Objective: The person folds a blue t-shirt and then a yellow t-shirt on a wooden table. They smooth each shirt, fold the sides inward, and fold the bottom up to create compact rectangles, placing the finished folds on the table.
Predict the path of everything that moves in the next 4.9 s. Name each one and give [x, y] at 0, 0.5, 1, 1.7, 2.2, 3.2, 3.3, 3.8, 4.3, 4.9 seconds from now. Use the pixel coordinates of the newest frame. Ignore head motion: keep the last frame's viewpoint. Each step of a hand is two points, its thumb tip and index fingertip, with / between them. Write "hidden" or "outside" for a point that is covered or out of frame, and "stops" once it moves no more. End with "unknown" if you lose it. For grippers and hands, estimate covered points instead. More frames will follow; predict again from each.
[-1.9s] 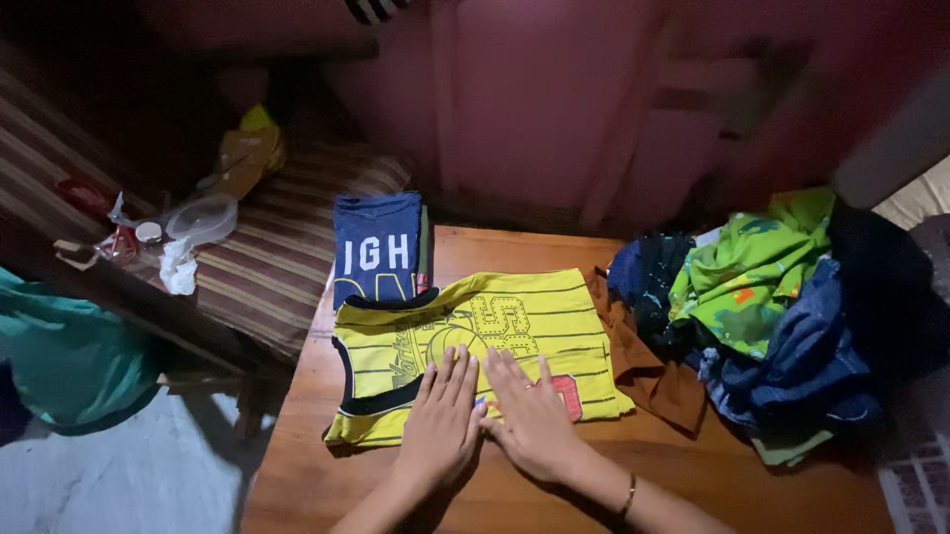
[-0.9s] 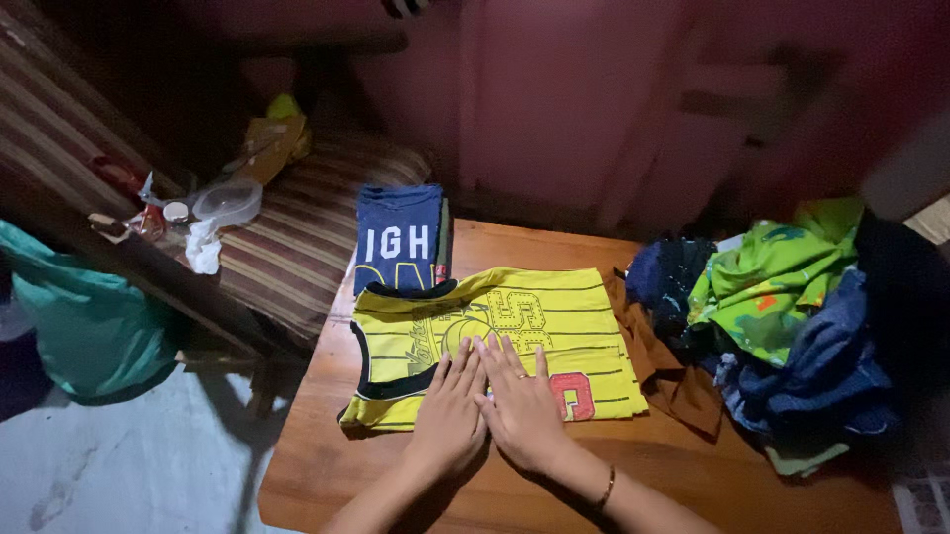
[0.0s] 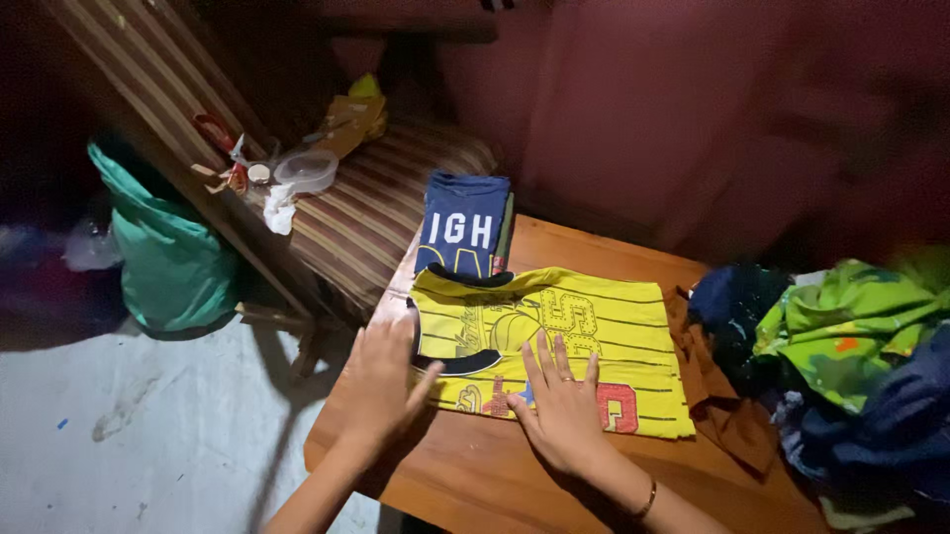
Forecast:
left hand: [438, 364]/[409, 316] [412, 352]/[406, 351] [401, 363]/[392, 360] [411, 357]/[395, 361] [412, 359]/[399, 348] [476, 392]/[467, 341] [478, 392]/[468, 341] [482, 392]/[463, 336] [536, 401]/[531, 348] [501, 359]/[493, 344]
right hand: [510, 394]/[528, 341] [470, 412]/[462, 362] [469, 415]/[458, 370] [473, 413]/[458, 370] [473, 413]/[458, 372] [484, 406]/[487, 352] [499, 405]/[502, 351] [618, 395]/[637, 349] [538, 403]/[548, 350] [649, 376]/[658, 350]

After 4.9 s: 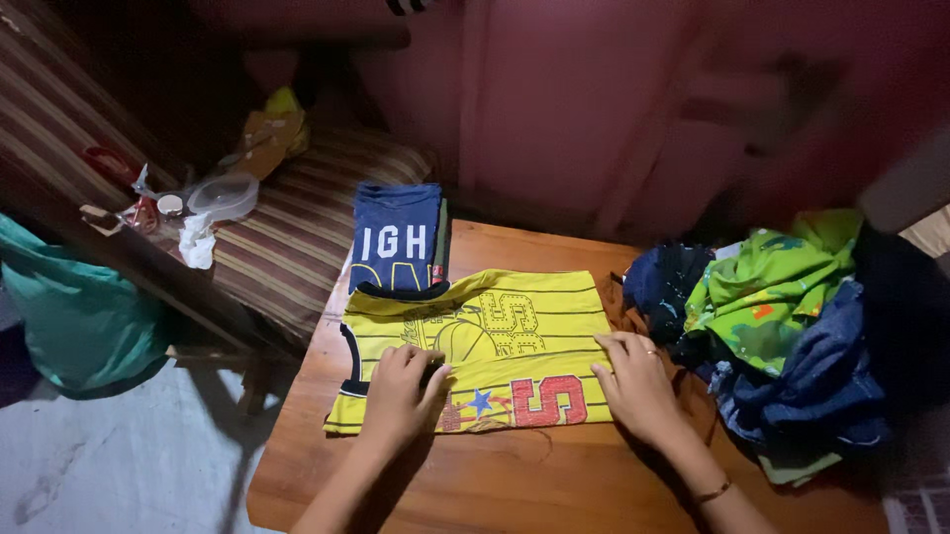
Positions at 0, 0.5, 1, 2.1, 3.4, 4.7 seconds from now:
yellow pinstriped sleeveless shirt: [478, 353] [480, 360] [480, 373] [483, 367] [482, 366] [486, 373]
left hand: [448, 371]/[438, 357] [447, 394]/[435, 368] [443, 386]/[429, 376] [428, 390]/[418, 374] [469, 411]/[459, 359] [461, 410]/[451, 356]
right hand: [595, 366]/[600, 340] [595, 388]/[607, 363] [600, 391]/[608, 383] [608, 405]/[595, 380] [449, 443]/[464, 373] [455, 412]/[460, 358]

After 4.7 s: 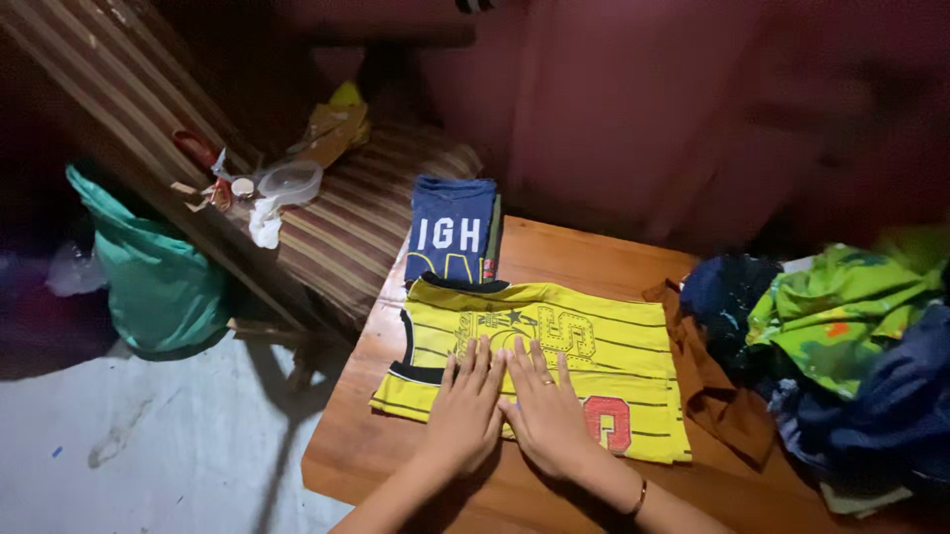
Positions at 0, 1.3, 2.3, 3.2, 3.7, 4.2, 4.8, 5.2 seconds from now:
left hand: [506, 403]/[499, 348] [511, 401]/[506, 352] [526, 400]/[521, 353] [474, 393]/[474, 340] [526, 396]/[520, 348] [535, 410]/[522, 351] [473, 357]/[469, 351] [481, 364]/[468, 365]
right hand: [500, 404]/[508, 351] [514, 409]/[513, 355] [589, 401]/[611, 354] [600, 410]/[626, 358] [530, 406]/[542, 351] [604, 419]/[624, 364] [546, 401]/[551, 349] [522, 404]/[520, 357]

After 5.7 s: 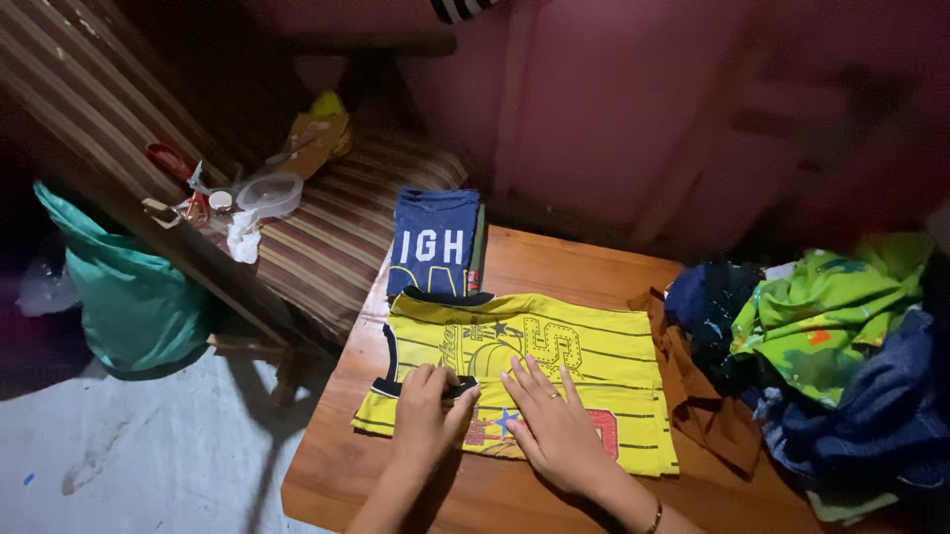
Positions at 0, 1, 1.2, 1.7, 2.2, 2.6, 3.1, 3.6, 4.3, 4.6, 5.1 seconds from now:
left hand: [474, 391]/[454, 387] [472, 392]/[463, 384] [469, 383]/[464, 379] [483, 401]/[487, 381] [510, 421]/[501, 365] [502, 429]/[502, 371] [522, 438]/[519, 377] [523, 436]/[518, 368] [413, 294]/[400, 279] [415, 292]/[407, 297] [406, 310]/[400, 311]
right hand: [509, 422]/[505, 374] [509, 423]/[502, 375] [510, 424]/[487, 388] [511, 425]/[498, 376] [518, 417]/[523, 360] [497, 425]/[509, 364] [535, 431]/[558, 362] [586, 413]/[622, 358] [507, 314]/[509, 281] [505, 314]/[509, 288] [513, 341]/[510, 328]

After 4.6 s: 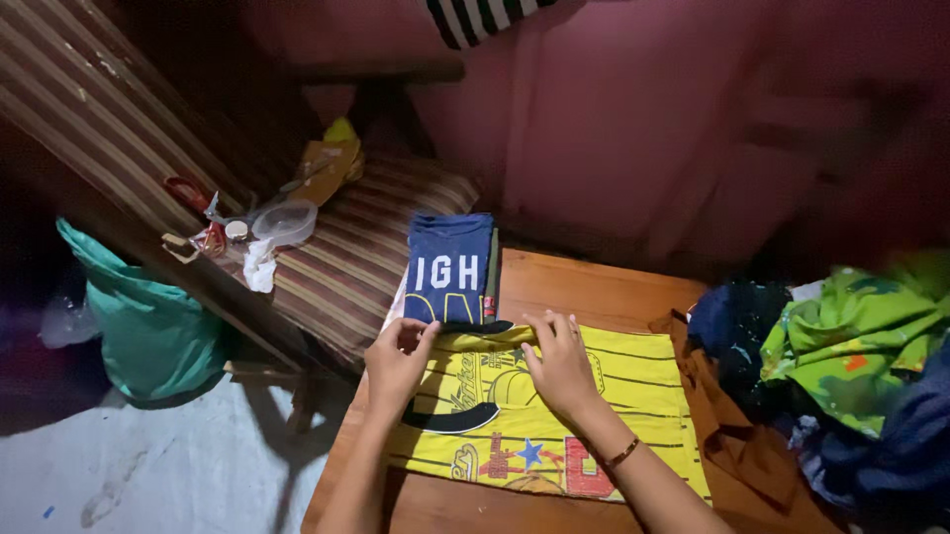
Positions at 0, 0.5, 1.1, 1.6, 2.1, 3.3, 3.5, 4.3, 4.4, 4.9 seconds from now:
yellow pinstriped sleeveless shirt: [539, 411] [534, 427] [541, 444] stops
left hand: [433, 325]/[424, 330] [423, 345]/[418, 345] [410, 407]/[412, 382] [404, 414]/[402, 378] [478, 448]/[480, 415] [513, 469]/[510, 450] [510, 468]/[509, 461] [544, 414]/[542, 377] [547, 414]/[540, 372] [564, 433]/[558, 380]
right hand: [525, 346]/[528, 319] [535, 376]/[531, 362] [518, 455]/[518, 446] [516, 464]/[510, 453] [519, 461]/[505, 449] [672, 475]/[660, 450] [670, 476]/[657, 457] [578, 417]/[573, 379] [552, 414]/[552, 370] [566, 435]/[583, 371]

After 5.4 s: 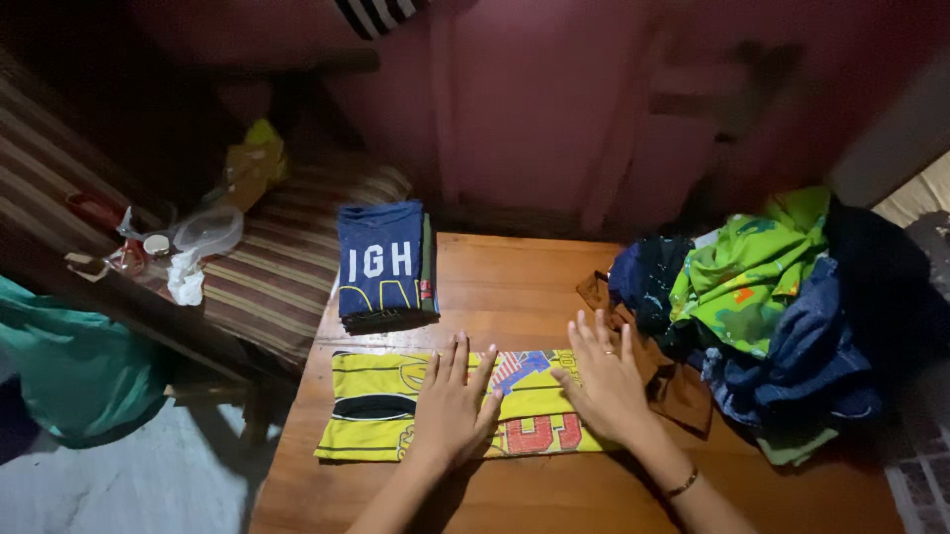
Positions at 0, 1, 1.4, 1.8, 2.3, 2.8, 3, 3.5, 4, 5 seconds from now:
left hand: [498, 388]/[490, 344] [431, 379]/[433, 342] [369, 370]/[352, 335] [420, 380]/[409, 344] [396, 376]/[353, 334] [435, 386]/[417, 349] [442, 393]/[423, 352] [442, 390]/[422, 349] [506, 393]/[498, 349] [496, 384]/[490, 346]
right hand: [550, 368]/[571, 318] [550, 376]/[552, 332] [506, 372]/[520, 324] [423, 389]/[418, 342] [487, 401]/[481, 349] [447, 388]/[451, 340] [429, 393]/[434, 344] [548, 381]/[567, 329] [509, 383]/[517, 338] [503, 393]/[503, 344]

